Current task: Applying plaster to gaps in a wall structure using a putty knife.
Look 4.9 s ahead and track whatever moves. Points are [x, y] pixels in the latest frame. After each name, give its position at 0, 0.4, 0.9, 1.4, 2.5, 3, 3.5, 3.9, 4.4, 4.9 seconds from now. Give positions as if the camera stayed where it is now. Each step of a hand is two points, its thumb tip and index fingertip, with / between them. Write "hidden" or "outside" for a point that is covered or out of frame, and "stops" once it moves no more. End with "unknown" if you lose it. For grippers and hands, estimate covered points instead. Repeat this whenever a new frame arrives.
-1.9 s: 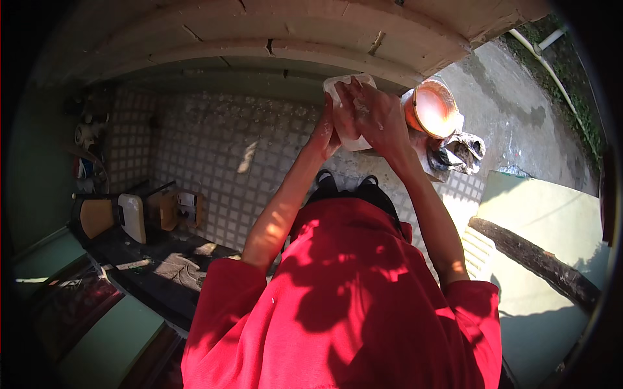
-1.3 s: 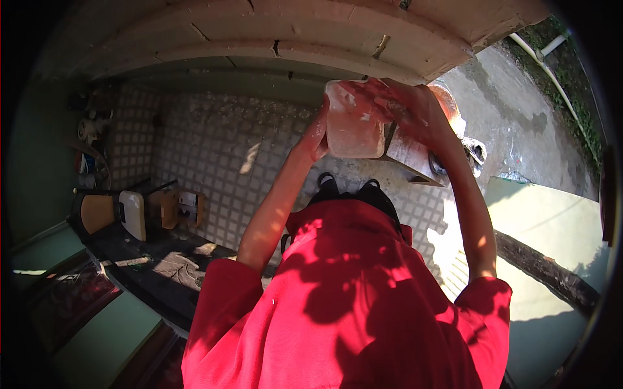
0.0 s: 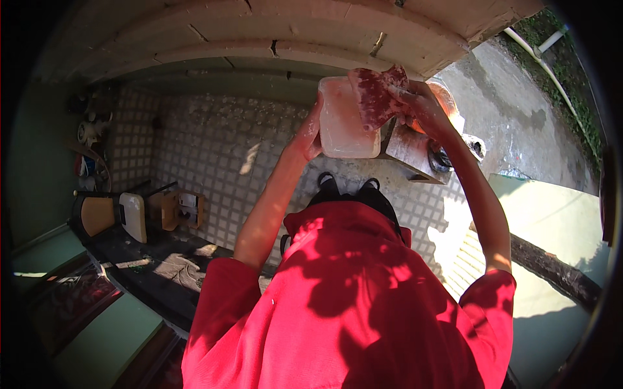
white plastic plaster tray: [349, 119] [351, 120] [351, 118] [351, 116] [353, 117] [351, 116] [356, 117] [357, 123] [360, 124] [381, 118]
red putty scraper: [376, 95] [394, 113] [409, 112] [382, 112] [375, 107] [343, 121] [369, 110] [351, 121] [373, 115] [392, 109]
right hand: [391, 92]/[386, 99] [406, 109]/[408, 118] [421, 110]/[421, 113] [389, 110]/[391, 109] [385, 109]/[385, 105] [360, 125]/[362, 121] [376, 111]/[378, 105] [366, 120]/[367, 115] [386, 116]/[387, 110] [400, 110]/[402, 111]

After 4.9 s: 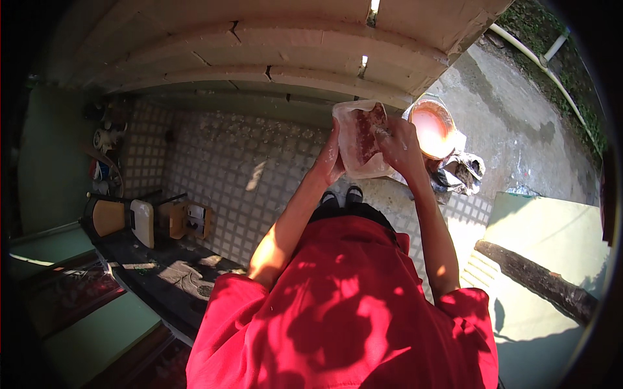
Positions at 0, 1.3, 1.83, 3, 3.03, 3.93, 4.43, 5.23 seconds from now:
white plastic plaster tray: [359, 140] [336, 108] [323, 114] [339, 121] [339, 121] [351, 119] [317, 141] [309, 149]
red putty scraper: [367, 131] [368, 103] [349, 114] [380, 124] [380, 123] [420, 101] [394, 72] [383, 77]
left hand: [333, 118]/[361, 120] [308, 81]/[339, 90] [296, 87]/[327, 95] [312, 102]/[337, 105] [312, 102]/[337, 105] [328, 105]/[342, 106] [295, 130]/[307, 129] [286, 138]/[300, 136]
right hand: [374, 132]/[379, 132] [379, 111]/[376, 112] [362, 126]/[360, 127] [382, 140]/[380, 137] [382, 139]/[380, 138] [412, 113]/[420, 108] [379, 85]/[390, 73] [383, 95]/[391, 80]

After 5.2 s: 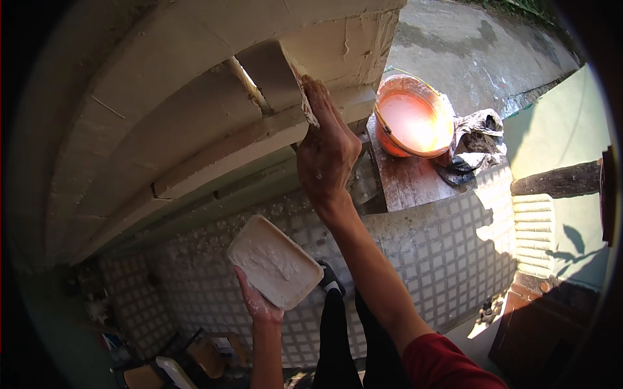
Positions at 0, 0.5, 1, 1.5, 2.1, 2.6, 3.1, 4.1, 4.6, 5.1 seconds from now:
white plastic plaster tray: [274, 262] [273, 268] [268, 276] [264, 282] [261, 290] [262, 293] [258, 294] [251, 294] [253, 293] [261, 292]
red putty scraper: [300, 83] [304, 77] [304, 69] [263, 94] [257, 114] [383, 71] [263, 109] [333, 90] [372, 79] [299, 79]
right hand: [323, 115]/[320, 77] [324, 122]/[311, 73] [331, 113]/[317, 63] [280, 132]/[267, 92] [277, 144]/[267, 114] [393, 91]/[393, 77] [289, 140]/[276, 107] [329, 127]/[320, 87] [359, 118]/[362, 83] [310, 123]/[301, 80]

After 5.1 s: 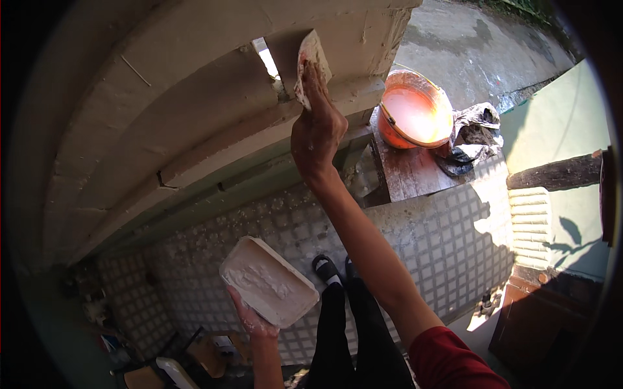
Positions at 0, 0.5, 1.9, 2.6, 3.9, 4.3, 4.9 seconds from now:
white plastic plaster tray: [270, 281] hidden hidden [279, 297] [239, 276] [236, 271] [242, 236]
red putty scraper: [311, 66] [283, 76] [278, 86] [332, 53] [232, 274] [245, 268] [255, 189]
right hand: [321, 109]/[315, 66] [307, 115]/[291, 72] [306, 111]/[295, 76] [332, 101]/[333, 52] [235, 272]/[237, 261] [247, 258]/[248, 256] [268, 187]/[267, 180]

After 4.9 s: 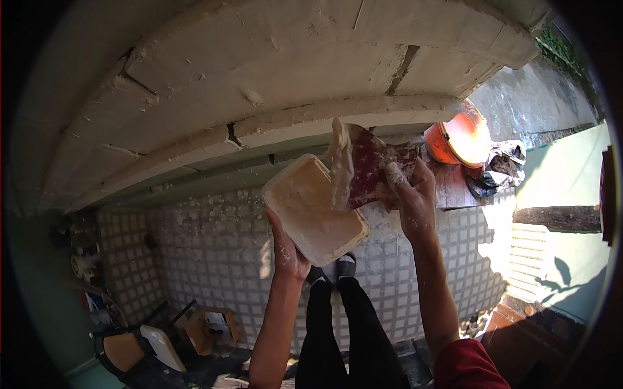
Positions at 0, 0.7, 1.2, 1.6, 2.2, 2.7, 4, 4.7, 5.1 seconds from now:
white plastic plaster tray: [315, 210] [275, 255] [268, 265] [267, 266] [266, 269] [264, 271] [250, 282] [254, 283] [256, 284]
red putty scraper: [368, 165] [333, 71] [319, 97] [331, 63] [396, 90] [324, 82] [308, 106] [369, 100] [282, 103]
left hand: [265, 213]/[290, 196] [233, 260]/[251, 244] [225, 271]/[244, 254] unknown
right hand: [385, 167]/[380, 160] [312, 92]/[334, 65] [312, 122]/[325, 94] [314, 76]/[336, 49] [379, 113]/[394, 93] [332, 105]/[340, 79] [309, 124]/[317, 102] [344, 118]/[354, 95] [292, 127]/[286, 100]

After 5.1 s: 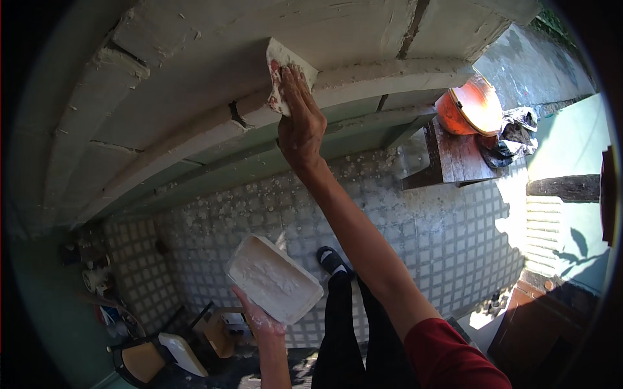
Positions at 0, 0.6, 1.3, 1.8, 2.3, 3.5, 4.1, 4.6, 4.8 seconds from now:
white plastic plaster tray: [274, 279] [277, 280] [280, 281] [278, 284] [279, 286] [284, 295] [280, 300] [271, 299] hidden
red putty scraper: [288, 73] [299, 71] [368, 42] [301, 59] [262, 77] [355, 54] [361, 58] [282, 76] [400, 30]
right hand: [301, 99]/[292, 69] [310, 98]/[309, 67] [348, 64]/[364, 38] [319, 84]/[313, 53] [291, 98]/[279, 66] [346, 84]/[348, 52] [348, 81]/[357, 54] [301, 96]/[298, 67] [373, 59]/[386, 37]

